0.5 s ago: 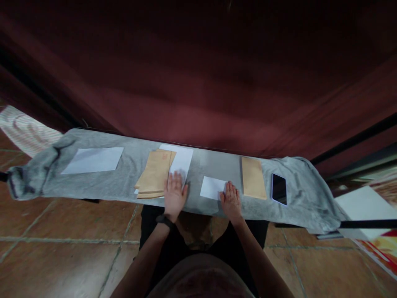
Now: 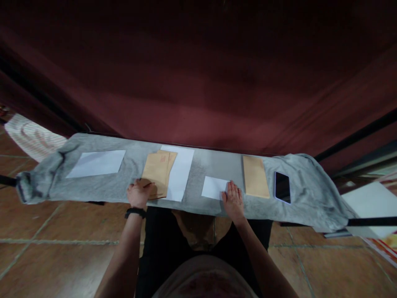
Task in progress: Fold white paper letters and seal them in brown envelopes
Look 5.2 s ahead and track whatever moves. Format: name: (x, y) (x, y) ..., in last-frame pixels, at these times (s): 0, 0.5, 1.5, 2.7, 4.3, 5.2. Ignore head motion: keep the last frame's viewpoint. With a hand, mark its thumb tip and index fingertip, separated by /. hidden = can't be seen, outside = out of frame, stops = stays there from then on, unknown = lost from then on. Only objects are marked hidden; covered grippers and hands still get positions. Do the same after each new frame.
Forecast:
brown envelope: (155, 171) (169, 177) (199, 191) (204, 190) (204, 194) (191, 191)
right hand: (224, 194)/(229, 183) (219, 192)/(221, 183) (223, 195)/(220, 195) (229, 199)/(226, 193) (227, 197)/(225, 196) (231, 189)/(231, 189)

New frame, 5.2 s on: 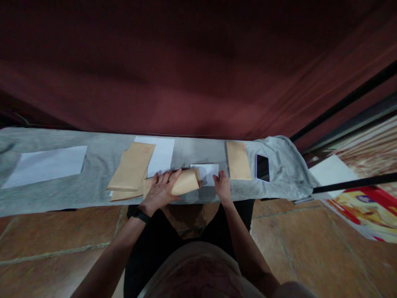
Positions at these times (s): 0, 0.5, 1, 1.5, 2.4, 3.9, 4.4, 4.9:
folded white letter: (205, 175) (214, 177) (213, 180) (214, 180) hidden hidden hidden hidden
brown envelope: (174, 184) (175, 183) (179, 183) (188, 183) (204, 162) (194, 166) stops
left hand: (178, 196)/(180, 171) (180, 194)/(180, 168) (183, 196)/(185, 170) (193, 197)/(197, 171) (197, 178)/(192, 174) (204, 177)/(208, 168) (203, 196)/(207, 186) (203, 201)/(208, 187)
right hand: (215, 176)/(216, 176) (226, 178)/(223, 180) (221, 182)/(221, 187) (210, 182)/(207, 188) (208, 179)/(211, 179) (209, 183)/(203, 178) (191, 173)/(186, 168) (190, 170)/(184, 163)

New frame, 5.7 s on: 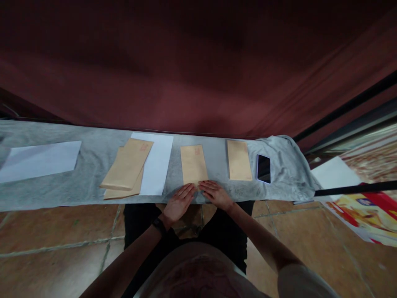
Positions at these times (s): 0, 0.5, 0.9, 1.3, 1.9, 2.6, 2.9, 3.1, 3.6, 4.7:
left hand: (192, 198)/(197, 189) (189, 192)/(194, 190) (191, 192)/(194, 188) (190, 193)/(194, 190) (190, 194)/(194, 191) (201, 160)/(202, 151) (202, 164)/(204, 156) (202, 172)/(206, 163) (204, 163)/(205, 153) (197, 192)/(202, 182)
right hand: (203, 194)/(198, 188) (202, 189)/(198, 188) (202, 185)/(199, 184) (194, 170)/(190, 160) (190, 174)/(186, 162) (196, 201)/(189, 187) (197, 199)/(190, 188) (198, 198)/(191, 190) (199, 196)/(191, 191) (202, 191)/(198, 189)

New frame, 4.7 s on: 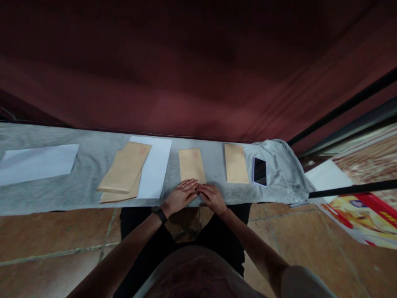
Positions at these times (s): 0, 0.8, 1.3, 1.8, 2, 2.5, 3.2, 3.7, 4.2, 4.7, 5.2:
brown envelope: (192, 169) (193, 167) (202, 161) (194, 168) stops
left hand: (195, 194)/(199, 185) (187, 186)/(181, 171) (196, 175)/(193, 165) (187, 182)/(187, 171) (187, 181)/(188, 170) (203, 159)/(205, 152) (203, 183)/(208, 173) (200, 206)/(207, 192) (200, 207)/(209, 191) (199, 207)/(207, 193) (197, 213)/(203, 200)
right hand: (200, 194)/(196, 191) (192, 196)/(197, 182) (205, 180)/(200, 171) (204, 185)/(198, 193) (201, 189)/(198, 182) (197, 194)/(196, 180) (206, 190)/(201, 190) (196, 180)/(190, 173) (193, 160)/(190, 151) (194, 177)/(190, 168) (197, 195)/(191, 185)

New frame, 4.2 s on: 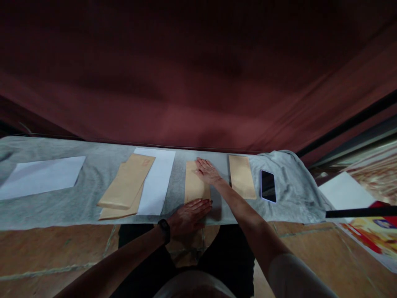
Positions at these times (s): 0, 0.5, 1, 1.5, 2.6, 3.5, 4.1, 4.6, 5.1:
brown envelope: (197, 184) (197, 184) (197, 184) (197, 184) (199, 182) (245, 177) stops
left hand: (203, 227)/(213, 209) (203, 226)/(212, 210) (201, 233)/(207, 218) (194, 222)/(197, 206) (192, 206)/(194, 199) (190, 214)/(194, 205) (188, 214)/(192, 208) (166, 202)/(160, 194) (144, 195)/(146, 194)
right hand: (197, 173)/(194, 163) (197, 191)/(194, 181) (201, 212)/(195, 201) (212, 211)/(210, 201) unknown

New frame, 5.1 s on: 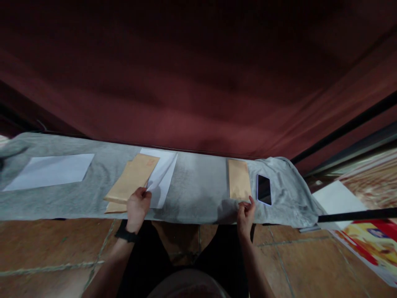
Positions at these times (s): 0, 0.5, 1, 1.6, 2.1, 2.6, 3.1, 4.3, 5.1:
white paper sheet: (159, 175) (182, 187) (199, 183) stops
left hand: (148, 192)/(149, 191) (197, 204)/(201, 200) (199, 201)/(196, 188) (197, 202)/(194, 189) (195, 195)/(195, 183) (191, 188)/(187, 177) (196, 169)/(194, 161) (187, 204)/(183, 191) (177, 209)/(187, 203)

